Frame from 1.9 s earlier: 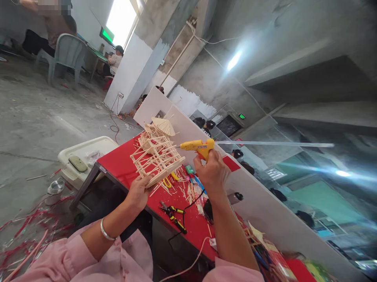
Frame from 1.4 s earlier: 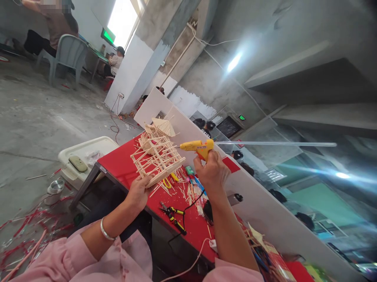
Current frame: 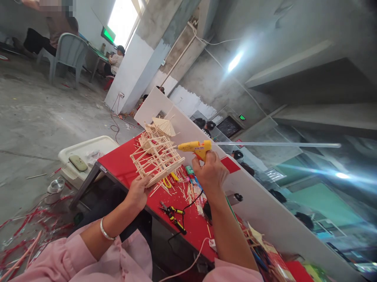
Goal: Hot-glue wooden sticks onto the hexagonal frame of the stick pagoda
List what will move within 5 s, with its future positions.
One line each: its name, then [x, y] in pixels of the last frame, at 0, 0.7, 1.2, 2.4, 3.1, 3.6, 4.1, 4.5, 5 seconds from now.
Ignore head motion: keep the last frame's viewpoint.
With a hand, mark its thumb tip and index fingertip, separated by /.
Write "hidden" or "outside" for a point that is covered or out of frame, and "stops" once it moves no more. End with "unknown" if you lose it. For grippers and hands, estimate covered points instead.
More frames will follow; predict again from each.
hexagonal wooden stick frame: [157, 160] [155, 159] [156, 159] [156, 161] [155, 160] [155, 161] [156, 162] [158, 167] [159, 168]
yellow hot glue gun: [197, 148] [196, 153] [197, 152] [194, 150] [189, 149] [188, 149] [186, 147] [184, 145] [183, 145]
right hand: [199, 156]/[204, 152] [199, 162]/[204, 160] [200, 162]/[204, 160] [187, 157]/[199, 156] [191, 157]/[196, 153] [191, 157]/[195, 154] [189, 156]/[193, 154] [187, 153]/[190, 151] [187, 153]/[191, 152]

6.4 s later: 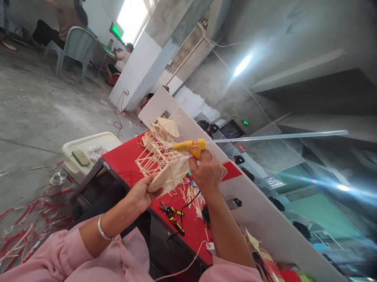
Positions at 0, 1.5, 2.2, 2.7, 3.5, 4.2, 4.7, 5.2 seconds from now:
hexagonal wooden stick frame: [163, 165] [154, 156] [153, 154] [153, 154] [155, 154] [155, 150] [157, 147] [160, 143]
yellow hot glue gun: [191, 146] [197, 152] [197, 150] [198, 150] [198, 150] [200, 151] [203, 152] [208, 154]
left hand: [156, 177]/[157, 176] [157, 172]/[150, 175] [157, 172]/[151, 176] [158, 172]/[152, 174] [158, 174]/[150, 178] [160, 178]/[152, 173] [160, 178]/[153, 173] [161, 176]/[156, 169]
right hand: [196, 155]/[199, 152] [192, 160]/[198, 164] [197, 158]/[204, 154] [199, 159]/[204, 154] [198, 159]/[205, 152] [199, 160]/[205, 155] [202, 161]/[206, 157] [206, 162]/[210, 159]

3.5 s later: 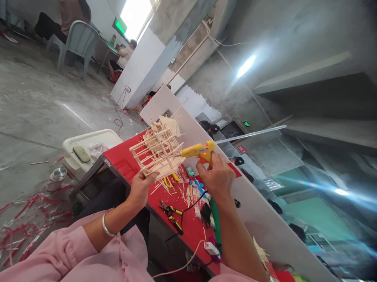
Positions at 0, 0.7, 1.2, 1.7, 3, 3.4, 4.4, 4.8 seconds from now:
hexagonal wooden stick frame: [157, 153] [157, 149] [159, 146] [163, 143] [172, 146] [174, 152] [180, 153] [183, 153]
yellow hot glue gun: [200, 150] [202, 152] [206, 153] [211, 155] [220, 172] [200, 176] [199, 174] [206, 175]
left hand: [159, 173]/[151, 177] [162, 177]/[154, 172] [161, 178]/[154, 172] [162, 176]/[157, 169] [155, 170]/[155, 173] [160, 180]/[161, 179] [165, 179]/[165, 179] [170, 182]/[164, 180]
right hand: [200, 159]/[208, 153] [201, 160]/[208, 155] [204, 162]/[208, 158] [208, 163]/[212, 160] [213, 177]/[219, 179] [194, 180]/[195, 181] [194, 179]/[195, 179] [199, 178]/[200, 179]

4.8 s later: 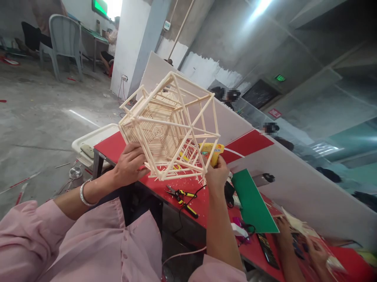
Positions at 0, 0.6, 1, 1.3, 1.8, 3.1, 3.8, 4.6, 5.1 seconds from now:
hexagonal wooden stick frame: [168, 128] [169, 131] [169, 132] [170, 131] [169, 131] [156, 136] stops
yellow hot glue gun: [212, 150] [209, 148] [209, 149] [209, 148] [206, 149] [210, 153] [209, 160] [200, 164] [198, 167]
right hand: [202, 156]/[206, 156] [201, 153]/[204, 155] [202, 154]/[205, 155] [203, 154]/[205, 155] [198, 157]/[202, 158] [197, 155]/[208, 164] [200, 163]/[212, 162] [202, 168]/[213, 158] [202, 172]/[208, 163]

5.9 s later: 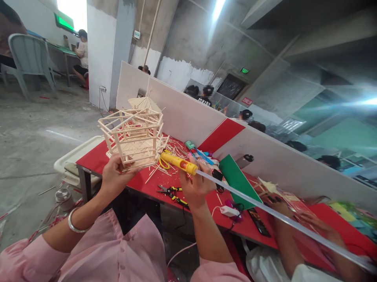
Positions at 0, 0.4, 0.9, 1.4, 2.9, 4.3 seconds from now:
hexagonal wooden stick frame: [133, 140] [137, 142] [140, 142] [139, 142] [140, 135] [163, 125]
yellow hot glue gun: [180, 163] [183, 161] [198, 152] [193, 149] [172, 165] [176, 161]
left hand: [139, 168]/[130, 162] [140, 165]/[132, 161] [135, 168]/[125, 166] [133, 167]/[128, 162] [133, 161]/[124, 162] [158, 147]/[148, 146]
right hand: [183, 167]/[189, 156] [183, 164]/[190, 157] [189, 157]/[196, 163] [186, 154]/[194, 161] [166, 171]/[173, 174] [173, 167]/[179, 166]

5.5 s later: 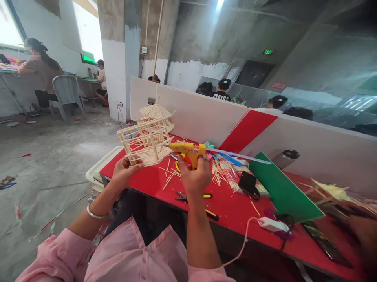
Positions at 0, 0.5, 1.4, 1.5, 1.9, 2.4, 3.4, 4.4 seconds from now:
hexagonal wooden stick frame: [145, 143] [144, 143] [139, 139] [138, 139] [144, 140] [143, 142] [137, 144] [137, 144]
yellow hot glue gun: [188, 150] [191, 153] [188, 160] [187, 160] [177, 161] [175, 163] [176, 163] [199, 154]
left hand: [144, 165]/[138, 159] [143, 166]/[136, 158] [137, 162]/[130, 158] [137, 162]/[130, 159] [143, 163]/[136, 162] [145, 164]/[136, 164] [144, 166]/[137, 163] [142, 173]/[136, 171]
right hand: [181, 155]/[192, 157] [184, 157]/[193, 161] [183, 168]/[190, 169] [186, 168]/[192, 166] [173, 169]/[181, 166] [171, 171]/[179, 172] [171, 169]/[179, 169] [191, 158]/[200, 161]

